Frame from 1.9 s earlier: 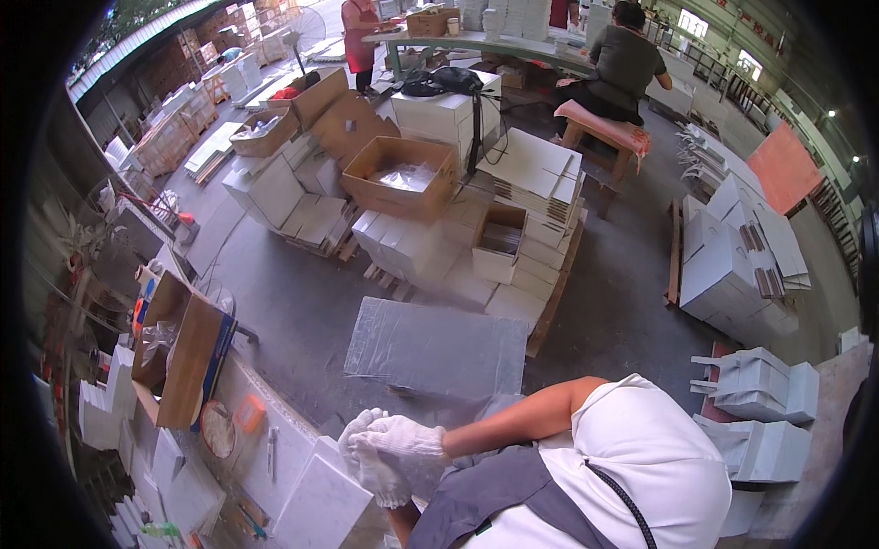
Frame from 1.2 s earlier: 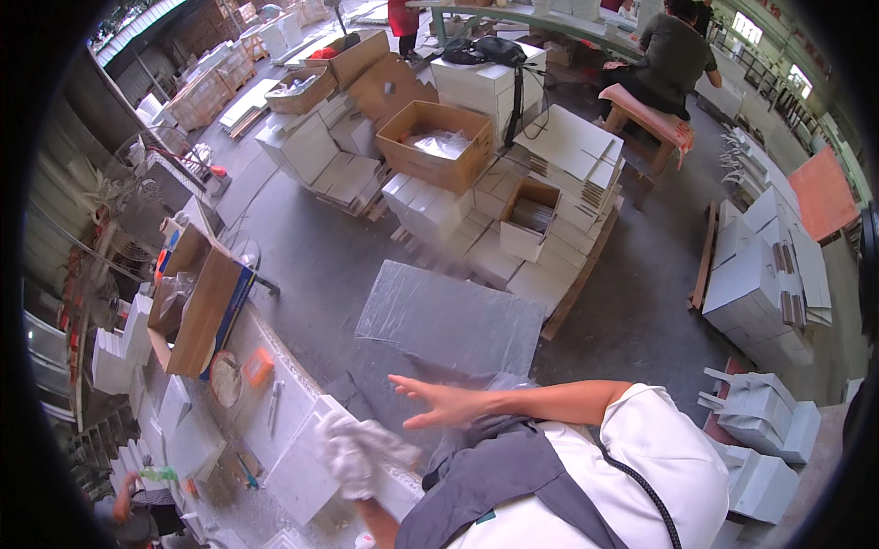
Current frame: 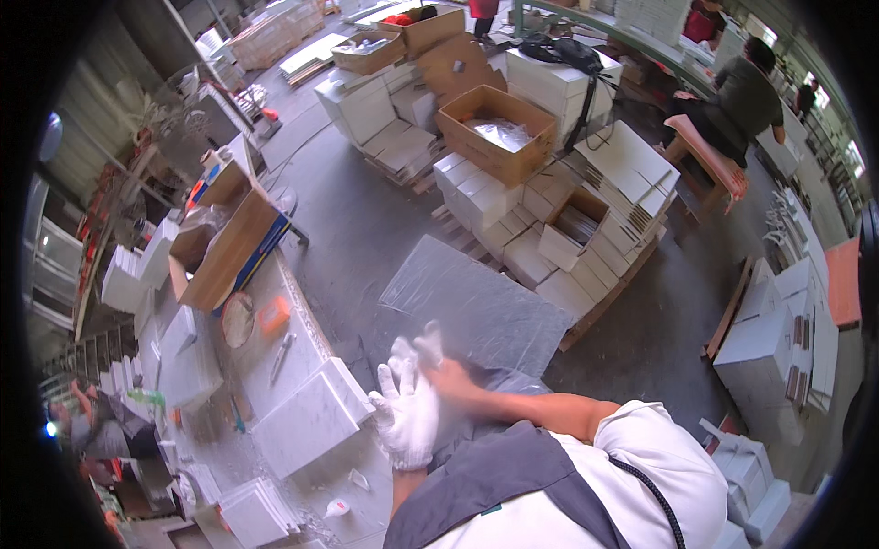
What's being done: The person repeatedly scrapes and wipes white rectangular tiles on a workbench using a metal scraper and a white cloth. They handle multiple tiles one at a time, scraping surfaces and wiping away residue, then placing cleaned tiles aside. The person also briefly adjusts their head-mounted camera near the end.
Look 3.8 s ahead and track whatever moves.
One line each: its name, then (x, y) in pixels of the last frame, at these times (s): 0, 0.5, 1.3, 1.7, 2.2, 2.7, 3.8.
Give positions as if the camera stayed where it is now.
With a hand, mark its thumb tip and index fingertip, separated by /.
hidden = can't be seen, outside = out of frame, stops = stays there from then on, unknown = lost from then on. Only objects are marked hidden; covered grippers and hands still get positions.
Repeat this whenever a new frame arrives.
white work glove with yellow cuff: (423, 351) (427, 354) (510, 269) (458, 315) (451, 321) (463, 326) (498, 283)
white work glove with yellow cuff: (407, 417) (424, 414) (478, 297) (454, 363) (439, 358) (414, 375) (505, 310)
left hand: (374, 401)/(389, 362) (395, 382)/(409, 362) (418, 420)/(429, 400) (453, 391)/(404, 364) (465, 398)/(420, 364) (423, 389)/(403, 373) (440, 406)/(423, 390)
right hand: (421, 361)/(420, 360) (417, 375)/(417, 370) (494, 281)/(502, 279) (460, 336)/(459, 330) (442, 348)/(437, 344) (465, 314)/(460, 311) (496, 276)/(497, 276)

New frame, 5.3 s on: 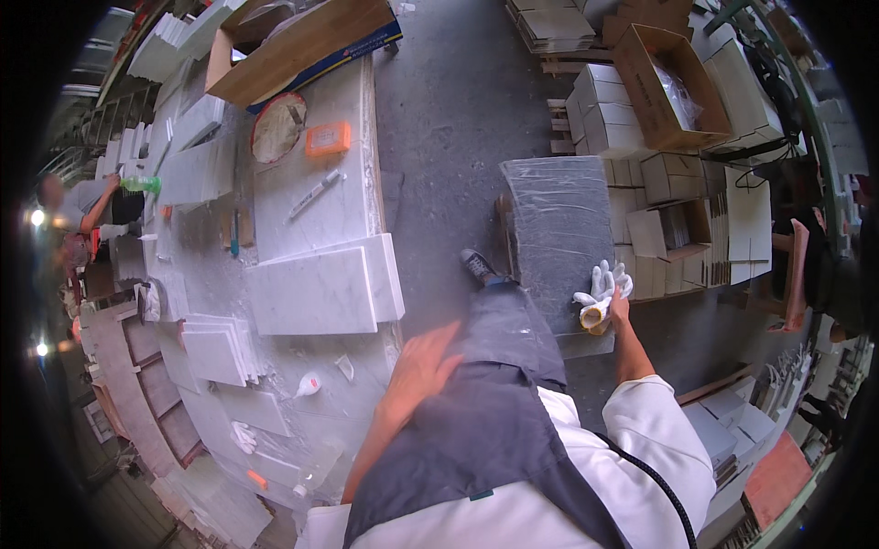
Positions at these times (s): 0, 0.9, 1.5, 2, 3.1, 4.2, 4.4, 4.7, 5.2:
white work glove with yellow cuff: (614, 285) (594, 257) (646, 297) (669, 294) (553, 161) outside outside outside outside
white work glove with yellow cuff: (595, 302) (572, 287) (617, 307) (643, 302) (549, 191) outside outside outside outside
left hand: (460, 359)/(454, 322) (487, 365)/(490, 329) (491, 398)/(499, 379) (485, 390)/(482, 378) (488, 244)/(481, 230) (459, 200)/(447, 198) (444, 147)/(430, 150) (440, 63)/(428, 67) (476, 57)/(476, 68)
right hand: (616, 284)/(612, 287) (588, 262)/(593, 259) (647, 296)/(644, 297) (677, 296)/(671, 297) (553, 151)/(551, 155) outside outside outside (507, 26)/(507, 32)

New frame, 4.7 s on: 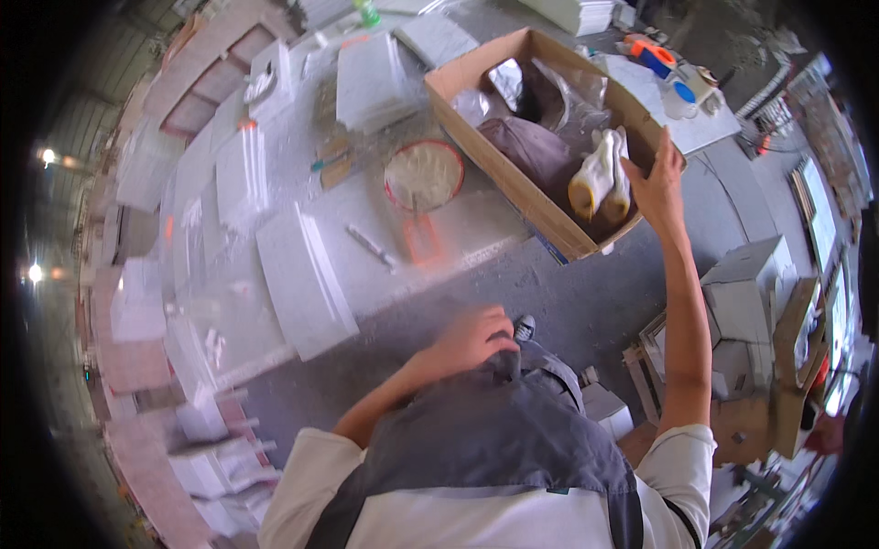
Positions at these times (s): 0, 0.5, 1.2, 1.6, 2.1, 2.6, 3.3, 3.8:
white work glove with yellow cuff: (617, 178) (636, 183) stops
white work glove with yellow cuff: (592, 178) (609, 172) stops
black waist bag with strap: hidden hidden hidden hidden hidden (636, 393) (669, 519) (717, 506)
left hand: (509, 346)/(503, 335) (530, 372)/(523, 370) (516, 385)/(511, 368) (501, 389)/(504, 368) (484, 369)/(484, 347) (415, 320)/(414, 308) (533, 308)/(559, 314) (608, 444)/(670, 452)
right hand: (632, 153)/(662, 132) (589, 378)/(585, 377) (580, 371)/(572, 366) (562, 373)/(563, 376) (560, 362)/(563, 369) (648, 401)/(637, 405) outside/(691, 526) unknown

